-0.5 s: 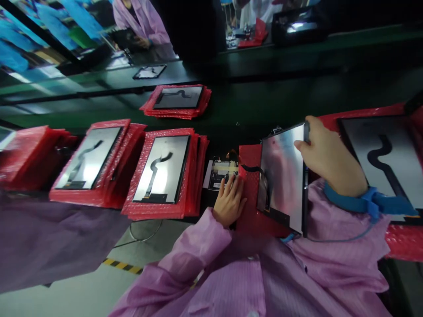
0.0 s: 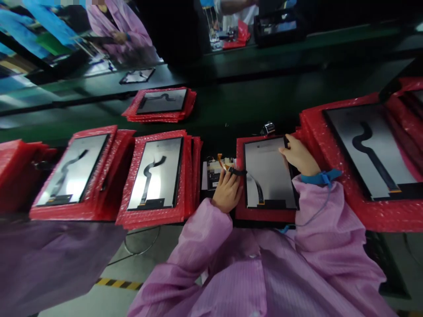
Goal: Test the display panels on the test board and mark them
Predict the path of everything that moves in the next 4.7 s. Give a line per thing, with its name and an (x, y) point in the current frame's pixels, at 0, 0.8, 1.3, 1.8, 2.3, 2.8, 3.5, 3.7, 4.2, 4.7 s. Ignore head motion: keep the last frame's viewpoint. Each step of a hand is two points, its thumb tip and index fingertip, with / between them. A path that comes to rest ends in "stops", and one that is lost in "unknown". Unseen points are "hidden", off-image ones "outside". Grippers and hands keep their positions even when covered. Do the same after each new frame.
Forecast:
display panel with black flex cable: (268, 173) (265, 173) (265, 173) (266, 175) (269, 171) (246, 174) (157, 175) stops
red bubble wrap sleeve: (266, 180) (266, 180) (266, 180) (266, 180) (267, 173) (241, 172) (154, 181) stops
orange ribbon cable: (222, 163) hidden hidden (221, 142) stops
left hand: (240, 185)/(243, 174) (234, 164)/(235, 171) (235, 164)/(236, 171) (248, 187)/(239, 167) (255, 201)/(238, 179) (213, 194)/(212, 193) (178, 188)/(173, 177) (267, 212)/(271, 190) (278, 208)/(283, 211) (280, 205)/(282, 209)
right hand: (280, 148)/(279, 139) (241, 168)/(243, 173) (236, 169)/(241, 175) (281, 139)/(278, 134) (298, 128)/(292, 132) unknown

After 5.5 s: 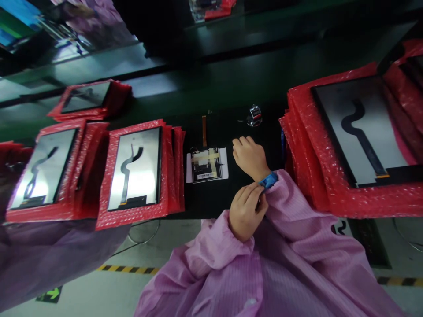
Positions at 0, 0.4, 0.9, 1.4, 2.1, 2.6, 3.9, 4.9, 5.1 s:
display panel with black flex cable: (362, 131) (362, 131) (362, 131) (362, 131) (362, 131) (358, 144) (253, 164) stops
red bubble wrap sleeve: (357, 142) (357, 142) (357, 142) (357, 142) (357, 142) (351, 152) (246, 169) (250, 168) (250, 168)
blue marker pen: (283, 145) (283, 145) (283, 145) (283, 145) (283, 145) (283, 145) (271, 150) (275, 180) (276, 188)
blue pen cap: hidden hidden hidden hidden hidden hidden hidden (225, 196) (236, 192)
left hand: (261, 193)/(268, 187) (260, 190)/(265, 185) (287, 247)/(290, 231) (305, 219)/(311, 209) (257, 115)/(257, 103) (312, 147)/(310, 149) (234, 185)/(231, 173) (223, 198)/(228, 199) (237, 193)/(241, 190)
right hand: (237, 147)/(234, 147) (237, 147)/(235, 147) (259, 179)/(253, 171) (364, 197)/(365, 193) (333, 197)/(343, 195) (334, 203)/(330, 198) (270, 168)/(270, 162) unknown

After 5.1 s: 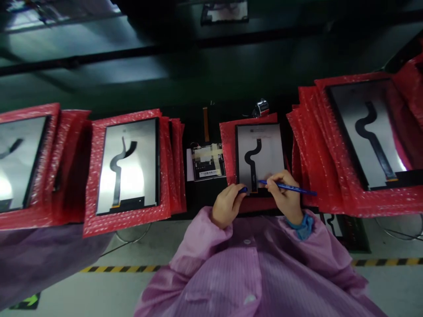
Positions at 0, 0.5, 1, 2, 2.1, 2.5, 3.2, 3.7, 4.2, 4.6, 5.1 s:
blue marker pen: (288, 187) (282, 189) outside outside outside (331, 214) (291, 212) (298, 181) (293, 191) (287, 130) (284, 138)
blue pen cap: (243, 190) (242, 189) (243, 190) (243, 196) (257, 203) (261, 214) hidden hidden hidden hidden hidden
left hand: (244, 192)/(248, 189) (243, 191)/(246, 188) (243, 192)/(245, 188) (247, 200)/(248, 196) (259, 207)/(259, 203) (263, 222)/(267, 216) (265, 225)/(267, 218) (257, 201)/(244, 175) (239, 199)/(238, 183) (217, 181)/(209, 168) (212, 176)/(193, 161)
right hand: (267, 179)/(269, 184) (267, 180)/(274, 192) outside outside unknown

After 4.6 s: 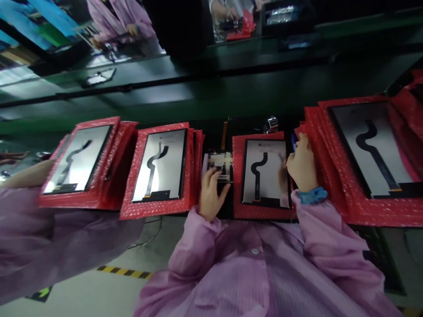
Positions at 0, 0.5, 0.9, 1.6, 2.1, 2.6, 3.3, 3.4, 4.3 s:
blue marker pen: (294, 143) (291, 150) (289, 155) stops
orange ribbon cable: (224, 136) (224, 136) (224, 136) (214, 128) (229, 141) (243, 164) stops
left hand: (229, 185)/(223, 173) (224, 181)/(209, 166) (228, 153)/(220, 140) (222, 134)/(217, 127) (229, 139)/(231, 143) (240, 163)/(240, 166) (241, 162)/(241, 166) (241, 162)/(242, 166) (243, 161)/(239, 163)
right hand: (293, 156)/(297, 135) (277, 159)/(286, 143) (252, 181)/(257, 152) (251, 168)/(259, 141) (244, 165)/(250, 175) (245, 164)/(250, 171) (246, 165)/(249, 170) stops

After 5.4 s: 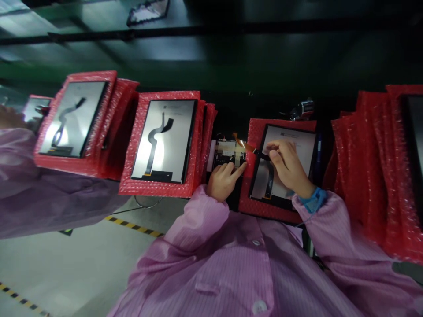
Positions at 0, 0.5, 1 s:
left hand: (234, 171)/(246, 163) (236, 170)/(244, 162) (247, 182)/(258, 172)
right hand: (272, 152)/(266, 148) (275, 153)/(269, 146) (293, 197)/(304, 182)

